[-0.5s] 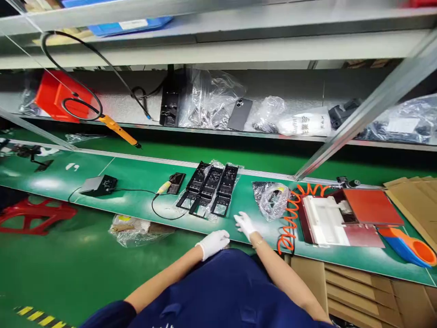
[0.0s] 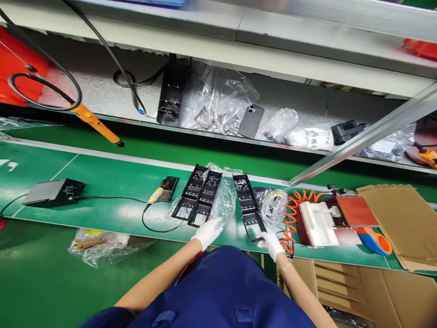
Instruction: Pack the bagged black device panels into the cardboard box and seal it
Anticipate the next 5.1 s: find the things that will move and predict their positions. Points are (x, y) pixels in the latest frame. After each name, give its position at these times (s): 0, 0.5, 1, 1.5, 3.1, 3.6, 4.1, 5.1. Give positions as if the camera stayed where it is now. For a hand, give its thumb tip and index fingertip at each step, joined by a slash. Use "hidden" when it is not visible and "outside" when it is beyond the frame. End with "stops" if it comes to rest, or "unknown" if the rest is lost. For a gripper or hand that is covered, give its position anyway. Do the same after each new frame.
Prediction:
long black plastic device panel: (249, 206) (301, 232) (352, 249) (374, 256) (373, 285) (378, 294) (356, 258) (366, 255)
right hand: (255, 229)/(256, 230) (347, 264)/(335, 259) (412, 283)/(379, 268) (418, 276)/(413, 300) unknown

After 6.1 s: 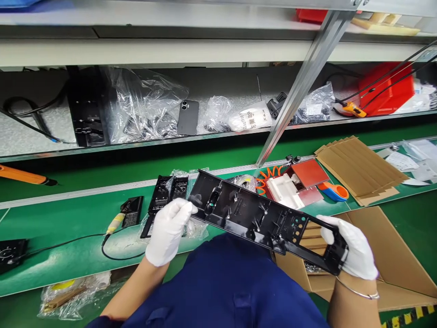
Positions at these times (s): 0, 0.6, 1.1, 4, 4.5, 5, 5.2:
long black plastic device panel: (265, 221) (265, 220) (265, 219) (156, 206) (146, 214) (147, 207) (148, 204)
left hand: (192, 203)/(193, 212) (191, 203)/(194, 212) (191, 200)/(192, 210) (119, 202)/(142, 185) (110, 218)/(136, 196) unknown
right hand: (336, 222)/(320, 219) (334, 219)/(318, 216) (332, 218)/(317, 216) (233, 198)/(234, 198) unknown

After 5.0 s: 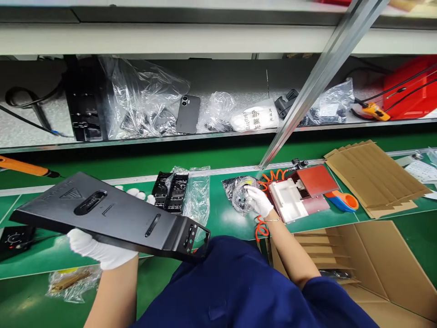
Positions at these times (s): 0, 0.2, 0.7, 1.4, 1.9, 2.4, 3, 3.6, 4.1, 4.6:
long black plastic device panel: (130, 217) (131, 214) (168, 213) (157, 221) (164, 226) (177, 225) (181, 222) (178, 224) (173, 226) (171, 220)
small black oval slider button: hidden hidden hidden (181, 195) (174, 191) (150, 187) (164, 174) hidden hidden (149, 179)
right hand: (245, 188)/(243, 191) (242, 198)/(242, 197) (193, 192)/(196, 190) (187, 212)/(186, 191) (181, 200)/(184, 196) (144, 188)/(162, 186) (163, 171)/(174, 150) (145, 176)/(160, 160) (138, 181)/(150, 165) (145, 187)/(161, 177)

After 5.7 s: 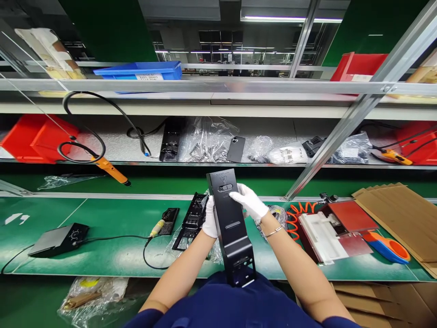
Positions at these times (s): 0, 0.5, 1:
left hand: (213, 194)/(233, 193) (227, 195)/(223, 191) (223, 198)/(218, 193)
right hand: (227, 189)/(230, 188) (224, 198)/(229, 192) (223, 193)/(227, 196)

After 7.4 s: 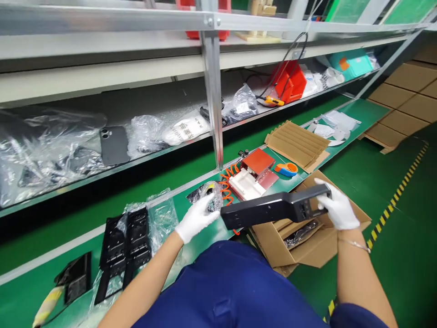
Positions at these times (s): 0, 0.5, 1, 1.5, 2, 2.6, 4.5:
long black plastic device panel: (277, 208) (156, 178) (136, 179) (150, 158) (148, 171) (153, 157) (189, 202)
small black oval slider button: (247, 197) (220, 206) (160, 226) hidden hidden hidden hidden
left hand: (217, 215)/(216, 201) (157, 205)/(157, 200) (125, 212)/(122, 198) (152, 207)/(142, 191) (141, 209)/(141, 207) (164, 203)/(143, 190) (159, 220)/(158, 224)
right hand: (313, 196)/(311, 182) (176, 213)/(177, 184) (160, 206)/(160, 191) (164, 204)/(176, 178) (155, 210)/(156, 192) (166, 201)/(176, 178) (218, 206)/(212, 192)

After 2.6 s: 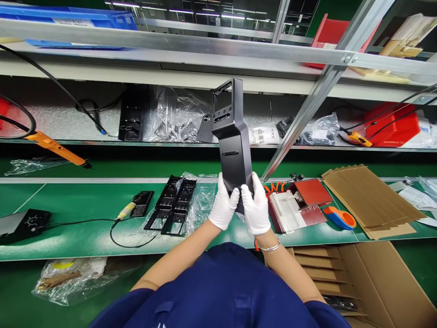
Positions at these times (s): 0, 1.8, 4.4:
long black plastic device panel: (233, 148) (237, 196) (270, 254)
left hand: (238, 186)/(223, 169) (223, 197)/(216, 200) (207, 224)/(205, 224)
right hand: (243, 186)/(250, 172) (274, 213)/(269, 198) (295, 289)/(301, 281)

